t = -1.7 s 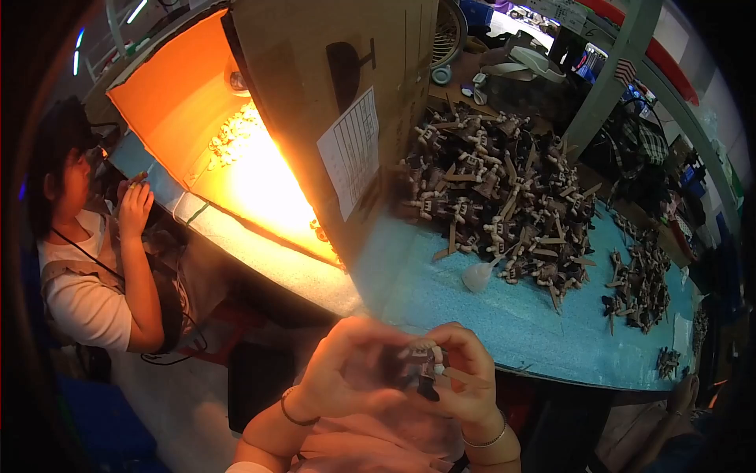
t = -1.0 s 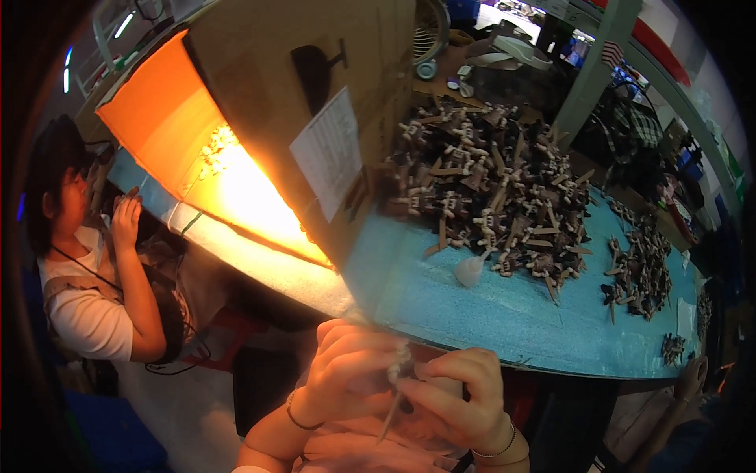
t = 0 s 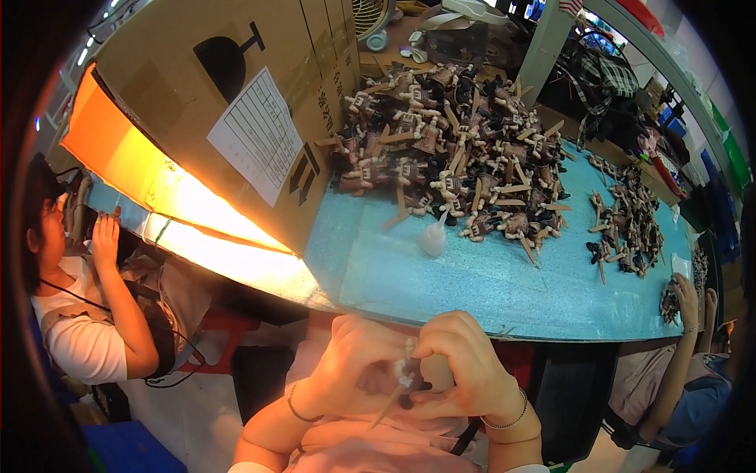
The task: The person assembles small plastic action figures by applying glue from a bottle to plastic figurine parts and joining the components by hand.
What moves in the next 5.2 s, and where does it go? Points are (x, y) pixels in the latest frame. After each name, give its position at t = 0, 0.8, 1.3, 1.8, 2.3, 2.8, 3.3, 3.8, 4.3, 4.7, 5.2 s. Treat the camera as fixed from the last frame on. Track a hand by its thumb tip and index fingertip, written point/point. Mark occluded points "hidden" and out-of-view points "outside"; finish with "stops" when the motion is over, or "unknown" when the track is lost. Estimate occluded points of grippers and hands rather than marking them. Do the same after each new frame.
brown action figure with sword: (404, 375) (415, 356) hidden hidden hidden hidden hidden hidden hidden hidden hidden
brown action figure with sword: hidden hidden hidden (461, 283) (370, 271) (352, 259) (352, 322) stops
white glue bottle with long nozzle: (433, 239) (433, 239) (433, 239) (433, 239) (430, 239) (437, 260) (523, 334) (496, 410) (485, 410) (494, 414) (493, 413)
left hand: (408, 386)/(405, 352) (407, 367)/(412, 323) (481, 358)/(494, 324) (433, 314)/(439, 277) (370, 285)/(379, 266) (360, 280)/(357, 243) (353, 316)/(318, 317) (348, 323)/(323, 327) (349, 323)/(325, 327) (350, 323)/(321, 326) (355, 328)/(322, 324)
right hand: (406, 400)/(416, 349) (420, 385)/(418, 354) (543, 242)/(547, 217) (449, 293)/(457, 267) (433, 252)/(453, 218) (428, 270)/(440, 254) (527, 361)/(538, 303) (464, 446)/(520, 377) (451, 450)/(509, 379) (468, 453)/(515, 381) unknown

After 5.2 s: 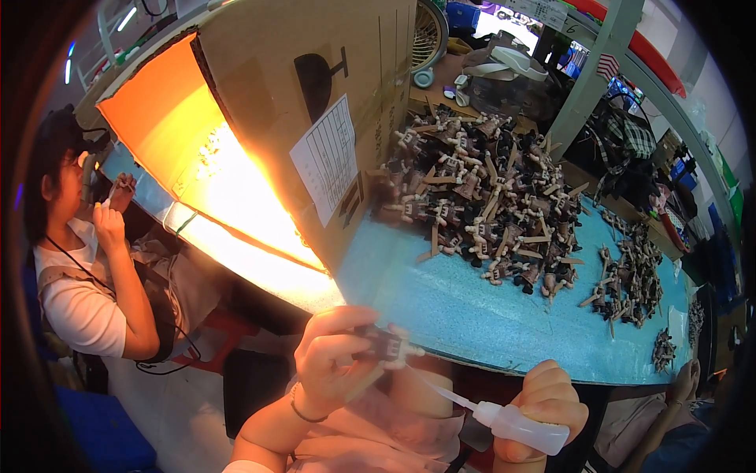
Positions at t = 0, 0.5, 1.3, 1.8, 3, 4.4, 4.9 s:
brown action figure with sword: (386, 346) (385, 344) (382, 353) (385, 351) (334, 338) (235, 340) (243, 328)
white glue bottle with long nozzle: (521, 425) (522, 424) (530, 416) (526, 411) (471, 282) stops
left hand: (385, 350)/(361, 343) (394, 360)/(363, 339) (385, 368)/(367, 344) (386, 364)/(367, 347) (341, 348)/(326, 333) (237, 346)/(230, 335) (247, 334)/(239, 324)

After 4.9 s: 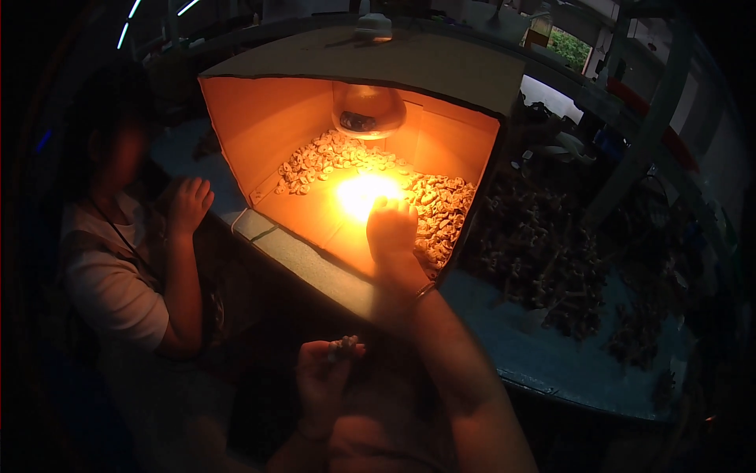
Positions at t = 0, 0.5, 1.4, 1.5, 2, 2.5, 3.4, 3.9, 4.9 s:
brown action figure with sword: (343, 348) (429, 367) (475, 356) (475, 356) (466, 352) (503, 376) (508, 370) (503, 369) (494, 391)
small molded plastic figurine part: hidden (449, 346) (480, 347) (479, 348) (469, 340) (499, 356) hidden hidden hidden
left hand: (347, 353)/(338, 343) (423, 382)/(429, 360) (469, 370)/(465, 350) (464, 372)/(460, 352) (464, 367)/(462, 351) (482, 367)/(497, 350) (494, 407)/(488, 338) (487, 397)/(480, 331) (476, 400)/(499, 372)
right hand: (379, 211)/(382, 210) (451, 353)/(453, 339) (491, 371)/(501, 356) (490, 366)/(499, 351) (475, 371)/(488, 342) (492, 411)/(508, 352) (500, 396)/(507, 344) (507, 392)/(499, 346) (491, 414)/(504, 394)

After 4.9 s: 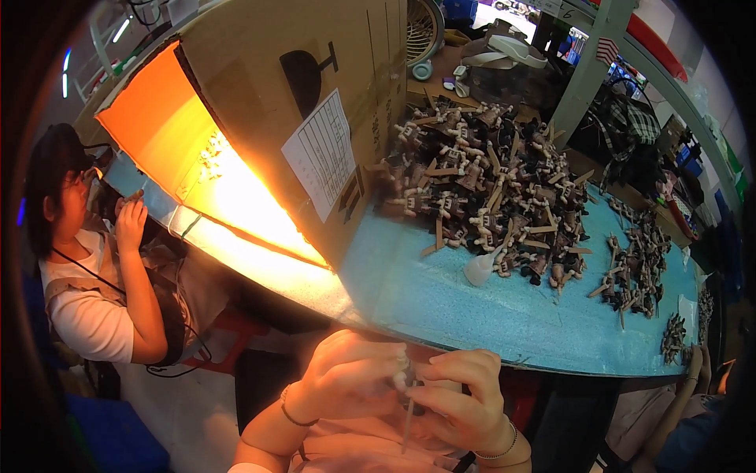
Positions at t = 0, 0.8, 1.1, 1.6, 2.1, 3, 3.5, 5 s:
brown action figure with sword: (408, 378) (408, 369) (417, 354) (615, 279) hidden hidden hidden hidden
brown action figure with sword: hidden hidden hidden hidden hidden (445, 323) (399, 314) (401, 344)
white glue bottle with long nozzle: (478, 268) (478, 268) (478, 268) (478, 268) (478, 268) (478, 268) (481, 268) (523, 417)
left hand: (395, 384)/(400, 358) (404, 388)/(404, 345) (406, 379)/(402, 320) (423, 353)/(429, 315) (440, 335)/(447, 307) (449, 345)/(447, 303) (406, 325)/(411, 302) (397, 349)/(381, 350)
right hand: (414, 404)/(409, 388) (410, 405)/(409, 378) (422, 390)/(438, 352) (606, 284)/(619, 281) (493, 277)/(506, 243) (446, 357)/(450, 339) (472, 283)/(492, 261) (488, 466)/(533, 404)

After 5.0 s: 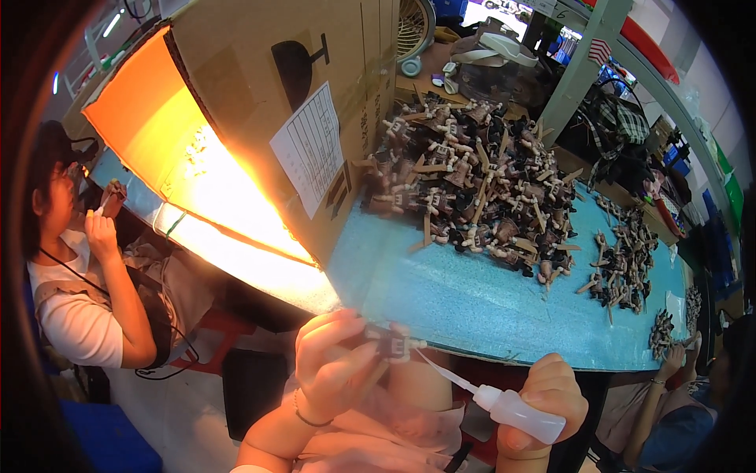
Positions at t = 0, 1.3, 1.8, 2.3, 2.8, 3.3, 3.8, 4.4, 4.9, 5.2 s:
brown action figure with sword: (391, 343) (385, 339) (387, 339) (388, 345) (389, 346) (360, 331) (344, 329) (344, 330) (189, 328) (182, 356)
white glue bottle with long nozzle: (520, 414) (523, 420) (520, 417) (529, 406) (525, 404) (497, 288) (468, 278) stops
left hand: (387, 348)/(372, 349) (384, 349)/(362, 342) (388, 355)/(370, 337) (385, 360)/(372, 341) (386, 362)/(367, 345) (360, 349)/(347, 329) (346, 348)/(332, 332) (343, 349)/(324, 329) (196, 342)/(192, 324) (186, 368)/(185, 351)
right hand: (486, 464)/(528, 400) (504, 462)/(535, 401) (503, 460)/(534, 397) (518, 457)/(540, 389) (510, 446)/(540, 383) (485, 292)/(498, 273) (462, 321)/(489, 310) (352, 346)/(359, 335) (251, 295)/(255, 294) (286, 153)/(299, 145)

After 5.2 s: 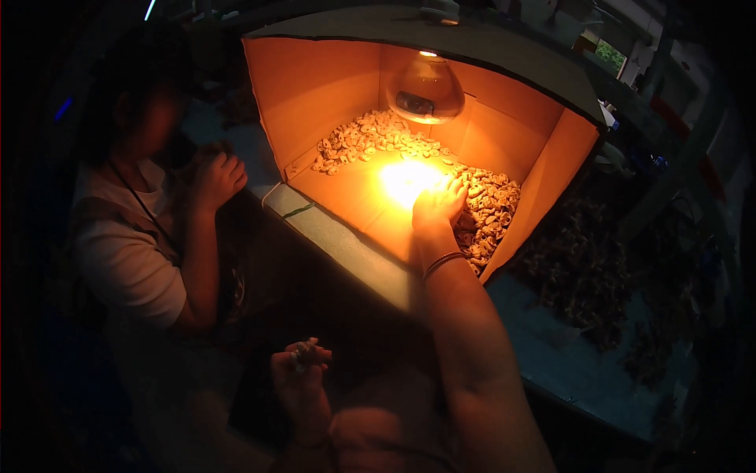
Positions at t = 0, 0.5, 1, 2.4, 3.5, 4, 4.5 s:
brown action figure with sword: (305, 354) (333, 341) (462, 360) (516, 384) (509, 362) (516, 366) (541, 359)
small molded plastic figurine part: hidden hidden (492, 337) (531, 369) (514, 349) hidden hidden
left hand: (315, 368)/(304, 347) (333, 354)/(329, 337) (453, 376)/(457, 358) (501, 395)/(498, 386) (497, 372)/(495, 362) (513, 373)/(507, 361) (515, 381)/(520, 356)
right hand: (430, 189)/(442, 186) (410, 217)/(419, 217) (494, 338)/(491, 321) (531, 376)/(544, 369) (524, 369)/(535, 357) (522, 377)/(540, 352) (519, 375)/(546, 340)

